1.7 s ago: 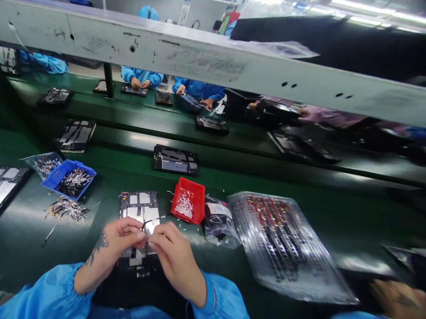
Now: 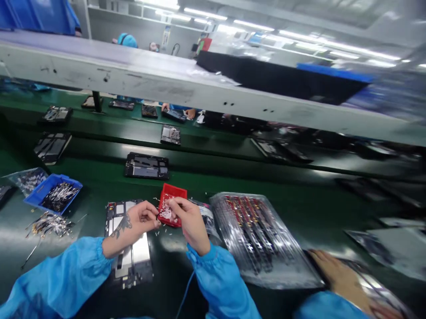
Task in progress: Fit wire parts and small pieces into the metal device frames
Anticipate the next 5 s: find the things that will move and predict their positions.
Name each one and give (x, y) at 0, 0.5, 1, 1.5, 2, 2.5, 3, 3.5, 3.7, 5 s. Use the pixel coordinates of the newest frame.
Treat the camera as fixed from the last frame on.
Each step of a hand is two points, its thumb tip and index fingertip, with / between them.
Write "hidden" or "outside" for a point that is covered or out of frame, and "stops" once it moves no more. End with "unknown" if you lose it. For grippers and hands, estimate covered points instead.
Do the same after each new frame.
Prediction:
thin black flex wire: (160, 214) (186, 199) (176, 203) (172, 201) (169, 199) (158, 194) (128, 214) (109, 234) (110, 236) (115, 230)
left hand: (161, 222)/(157, 214) (186, 204)/(185, 207) (177, 209)/(180, 211) (170, 205)/(174, 206) (168, 203)/(171, 205) (159, 197)/(160, 199) (126, 212)/(128, 216) (104, 242)/(105, 242) (101, 244)/(103, 238) (106, 240)/(116, 235)
right hand: (169, 201)/(165, 204) (191, 196)/(190, 190) (179, 209)/(175, 210) (178, 195)/(175, 201) (173, 203)/(168, 202) (173, 203)/(169, 204) (131, 212)/(129, 218) (112, 233)/(118, 241) (112, 236)/(117, 243) (116, 225)/(116, 225)

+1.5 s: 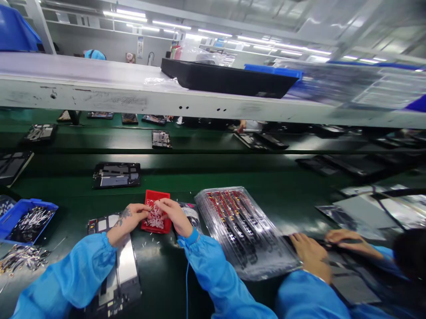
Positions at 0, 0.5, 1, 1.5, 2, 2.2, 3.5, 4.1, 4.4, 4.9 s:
thin black flex wire: (152, 208) (148, 207) (136, 203) (104, 231) (88, 257) (92, 258) (96, 250) (97, 250) (97, 249) (96, 245)
left hand: (149, 213)/(154, 213) (147, 211)/(151, 212) (136, 207)/(139, 209) (100, 230)/(105, 233) (82, 267)/(84, 267) (81, 270)/(84, 262) (87, 264)/(98, 256) stops
right hand: (157, 201)/(156, 208) (152, 210)/(148, 210) (152, 210)/(149, 211) (106, 228)/(107, 234) (91, 254)/(99, 262) (94, 258)/(99, 265) (98, 244)/(97, 245) (98, 244)/(97, 244) (99, 243)/(100, 242) (97, 231)/(104, 228)

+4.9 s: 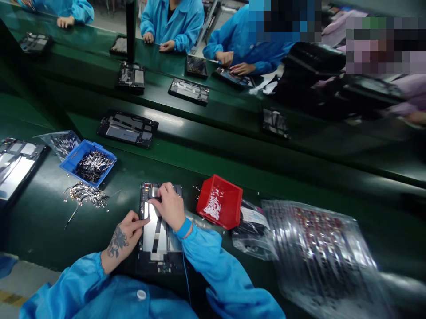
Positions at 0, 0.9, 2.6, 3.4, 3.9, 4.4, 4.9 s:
black and silver device frame: (160, 229) (157, 217) (124, 130) stops
black and silver device frame: (128, 128) hidden (162, 226) stops
thin black flex wire: hidden hidden hidden hidden (77, 202) (71, 224) (163, 227)
left hand: (138, 225)/(150, 221) (151, 247)/(162, 232) (78, 201)/(77, 204) (74, 204)/(74, 207) (76, 206)/(73, 207) (69, 222)/(67, 220) (157, 245)/(153, 244)

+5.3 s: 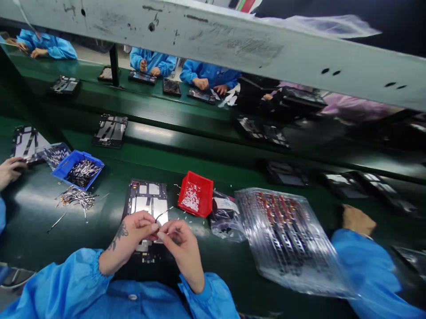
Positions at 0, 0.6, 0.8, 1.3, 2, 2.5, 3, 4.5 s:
thin black flex wire: (162, 214) (158, 221) (158, 221) (160, 222) (197, 219) (202, 198) (197, 194) (181, 197)
left hand: (160, 225)/(155, 226) (155, 224)/(155, 228) (155, 223)/(156, 229) (163, 229)/(158, 224) (201, 229)/(193, 213) (203, 202)/(202, 201) (193, 197)/(199, 197) (184, 190)/(185, 190)
right hand: (160, 232)/(168, 236) (162, 228)/(170, 242) (161, 227)/(169, 241) (160, 226)/(172, 226) (206, 203)/(203, 201) (206, 194)/(211, 188) (201, 199)/(195, 195) (180, 199)/(179, 202)

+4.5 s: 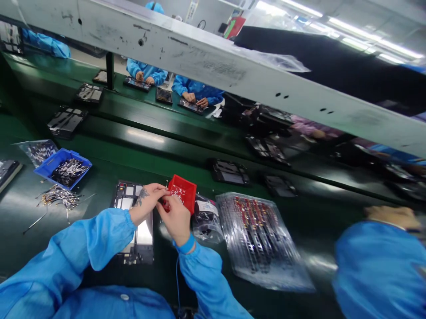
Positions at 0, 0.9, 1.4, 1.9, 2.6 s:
thin black flex wire: (165, 197) (116, 214) (117, 214) (120, 210) (122, 210)
left hand: (168, 190)/(169, 190) (106, 217)/(108, 215) (112, 216)/(113, 203) (112, 216)/(120, 216) (111, 217)/(123, 213)
right hand: (164, 199)/(163, 202) (119, 214)/(122, 221) (119, 212)/(120, 216) (123, 204)/(123, 206) (124, 205)/(124, 206)

